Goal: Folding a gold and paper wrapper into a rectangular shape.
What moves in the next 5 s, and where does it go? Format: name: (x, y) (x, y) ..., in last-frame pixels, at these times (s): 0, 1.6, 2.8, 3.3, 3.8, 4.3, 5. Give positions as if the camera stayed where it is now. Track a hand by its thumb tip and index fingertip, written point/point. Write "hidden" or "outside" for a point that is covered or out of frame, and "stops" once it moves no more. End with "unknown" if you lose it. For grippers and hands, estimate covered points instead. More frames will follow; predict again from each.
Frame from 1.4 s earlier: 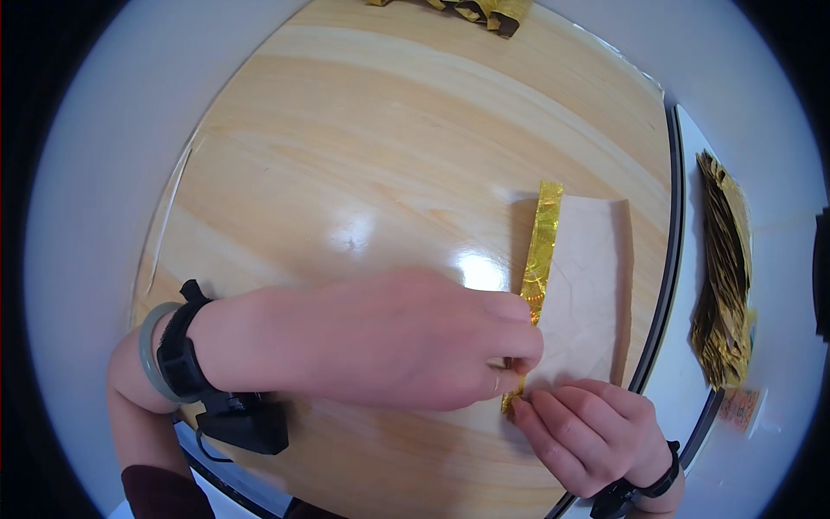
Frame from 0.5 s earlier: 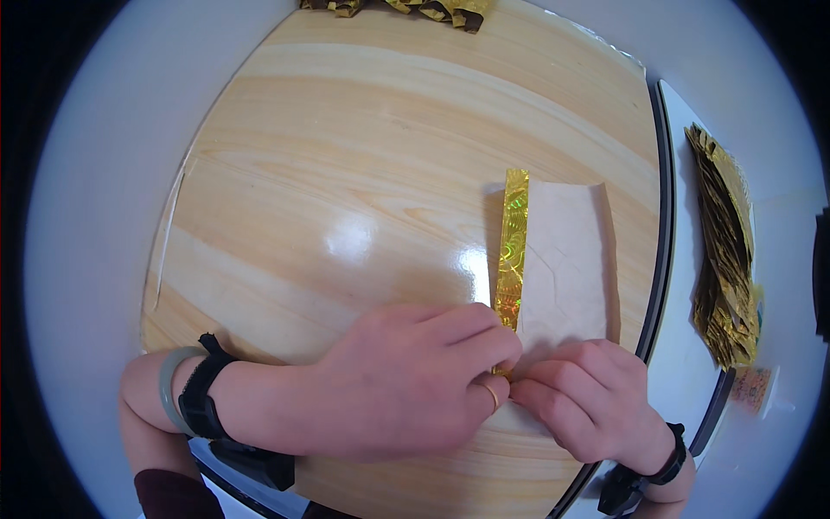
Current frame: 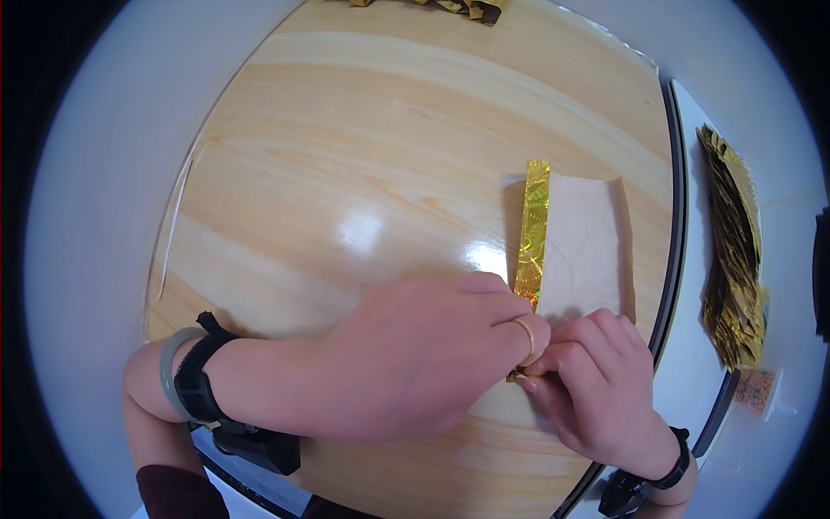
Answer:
gold foil paper sheet: (571, 275) (557, 281) (554, 290) (561, 287) (567, 286) (566, 283) (560, 283)
left hand: (498, 362)/(511, 355) (480, 380)/(500, 363) (480, 387)/(487, 373) (481, 384)/(493, 376) (483, 371)/(508, 359) (481, 358)/(506, 353) (460, 383)/(529, 372)
right hand: (530, 376)/(544, 367) (608, 394)/(601, 380) (606, 398)/(599, 387) (591, 389)/(601, 377) (593, 385)/(604, 377) (591, 380)/(601, 371) (594, 412)/(583, 376)

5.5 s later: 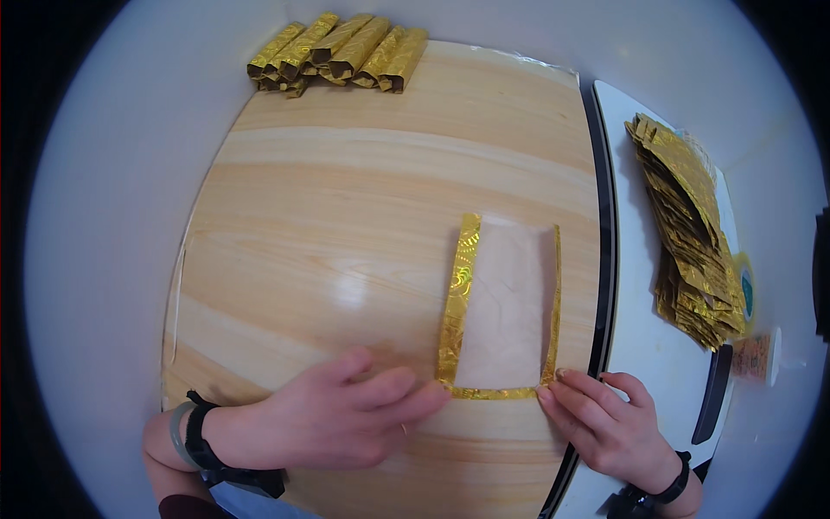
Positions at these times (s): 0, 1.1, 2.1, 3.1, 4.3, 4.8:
gold foil paper sheet: (502, 311) (509, 308) (497, 320) (483, 317) (472, 316) (473, 316)
left hand: (388, 415)/(425, 401) (404, 422)/(404, 407) (425, 343)/(425, 271) (440, 363)/(429, 275) (420, 326)/(420, 256) (438, 420)/(438, 400)
right hand: (575, 416)/(547, 395) (567, 429)/(549, 384) (431, 494)/(430, 383) (499, 341)/(538, 252) (533, 401)/(536, 359) (553, 398)/(535, 375)

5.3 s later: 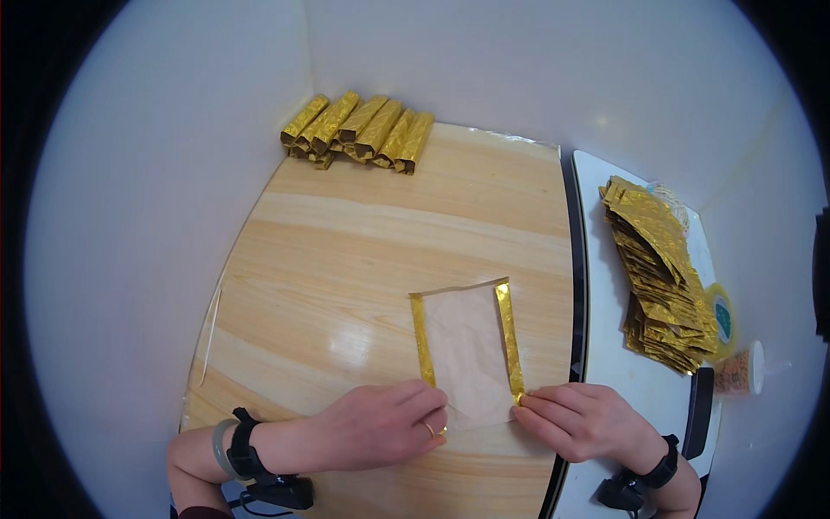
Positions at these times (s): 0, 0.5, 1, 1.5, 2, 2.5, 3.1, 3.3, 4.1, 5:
gold foil paper sheet: (468, 357) (468, 356) (470, 353) (466, 354) (471, 349) (471, 348) (471, 349) (475, 349) (468, 348) (463, 338)
left hand: (434, 439)/(429, 423) (418, 432)/(426, 424) (427, 431)/(427, 427) (429, 430)/(429, 425) (430, 422)/(429, 412) (429, 412)/(422, 402) (424, 424)/(456, 412) (415, 439)/(460, 416) (389, 447)/(418, 419) (403, 445)/(435, 414)
right hand: (545, 424)/(522, 408) (535, 423)/(525, 406) (529, 416)/(527, 407) (524, 414)/(523, 405) (525, 411)/(526, 400) (525, 411)/(529, 396) (532, 422)/(507, 402) (534, 432)/(510, 404) (557, 434)/(531, 409) (496, 454)/(475, 416)

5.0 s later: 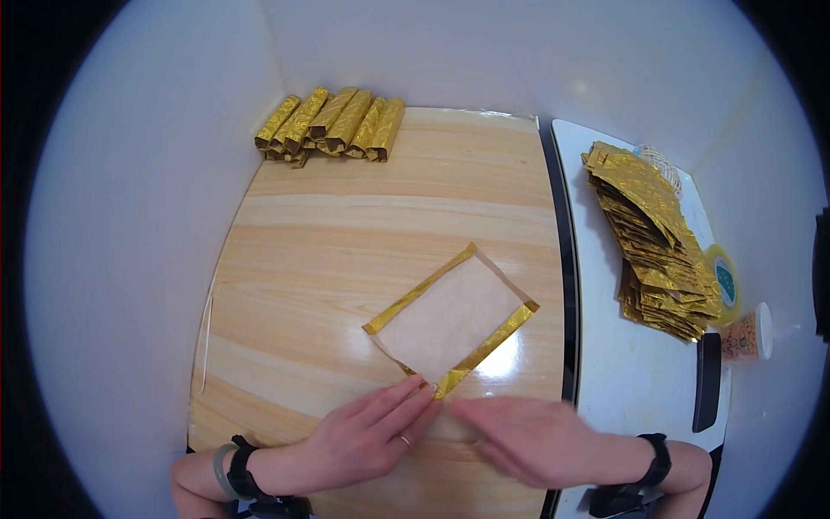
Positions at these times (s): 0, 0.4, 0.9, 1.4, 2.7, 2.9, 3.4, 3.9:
left hand: (399, 435)/(427, 401) (391, 419)/(419, 400) (396, 419)/(415, 402) (396, 422)/(414, 403) (400, 414)/(420, 405) (401, 416)/(419, 407) (407, 413)/(418, 402) (416, 410)/(417, 403)
right hand: (493, 437)/(466, 400) (538, 351)/(541, 320) (532, 348)/(529, 324) (536, 346)/(541, 321) (535, 357)/(534, 339) (550, 358)/(533, 343) (549, 365)/(533, 352) (543, 366)/(525, 353)

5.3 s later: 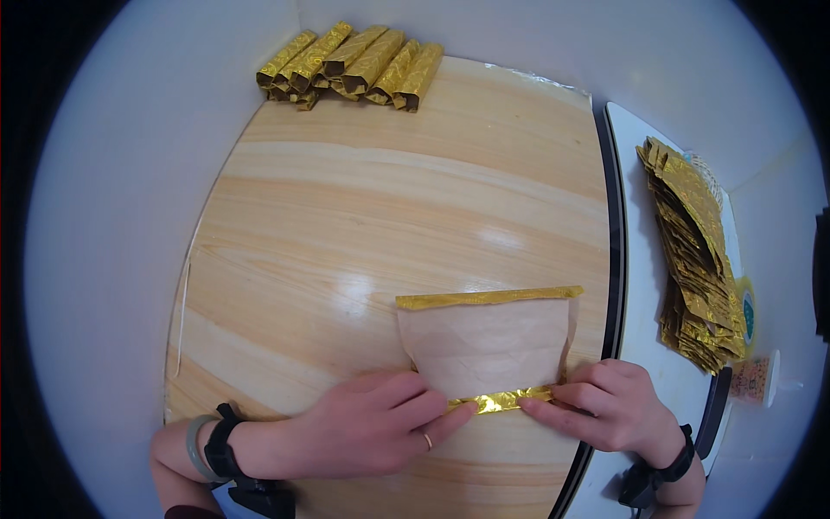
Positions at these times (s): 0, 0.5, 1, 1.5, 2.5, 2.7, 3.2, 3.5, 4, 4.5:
gold foil paper sheet: (489, 352) (489, 352) (481, 368) (480, 371) (479, 368) (478, 369) (476, 368) (477, 367) (476, 369) (481, 377)
left hand: (414, 423)/(462, 406) (416, 421)/(464, 404) (416, 440)/(465, 423) (422, 445)/(471, 425) (427, 436)/(453, 427) (428, 435)/(451, 427) (419, 438)/(433, 426) (425, 443)/(460, 420) (428, 442)/(454, 424) (431, 444)/(427, 434)
right hand: (562, 410)/(530, 400) (560, 411)/(536, 392) (560, 419)/(527, 410) (551, 420)/(529, 406) (571, 411)/(550, 399) (561, 409)/(551, 402) (550, 410)/(552, 401) (550, 413)/(541, 404) (545, 419)/(522, 408) (541, 426)/(520, 416)

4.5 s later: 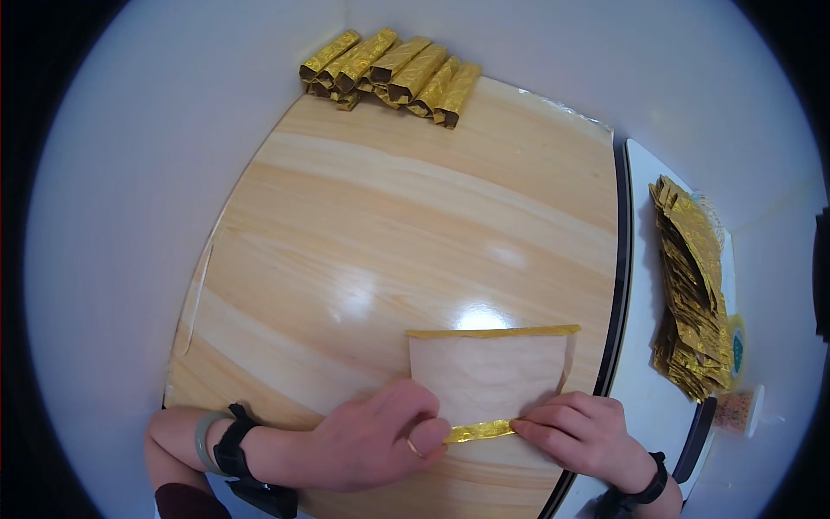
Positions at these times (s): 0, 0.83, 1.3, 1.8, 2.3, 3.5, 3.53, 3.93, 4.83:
gold foil paper sheet: (489, 383) (493, 385) (498, 394) (499, 393) (498, 395) (503, 396) (502, 396) (501, 397) (495, 401)
left hand: (436, 442)/(436, 431) (418, 446)/(426, 437) (416, 450)/(413, 443) (423, 449)/(419, 438) (420, 451)/(416, 442) (425, 452)/(421, 438) (425, 452)/(422, 438) (428, 447)/(439, 442) (419, 455)/(485, 452)
right hand: (538, 433)/(520, 422) (527, 438)/(512, 424) (486, 453)/(473, 443) (482, 444)/(486, 436) (482, 439)/(489, 430) (485, 440)/(494, 434) (486, 440)/(495, 434) (486, 440)/(495, 427) (558, 454)/(559, 447)

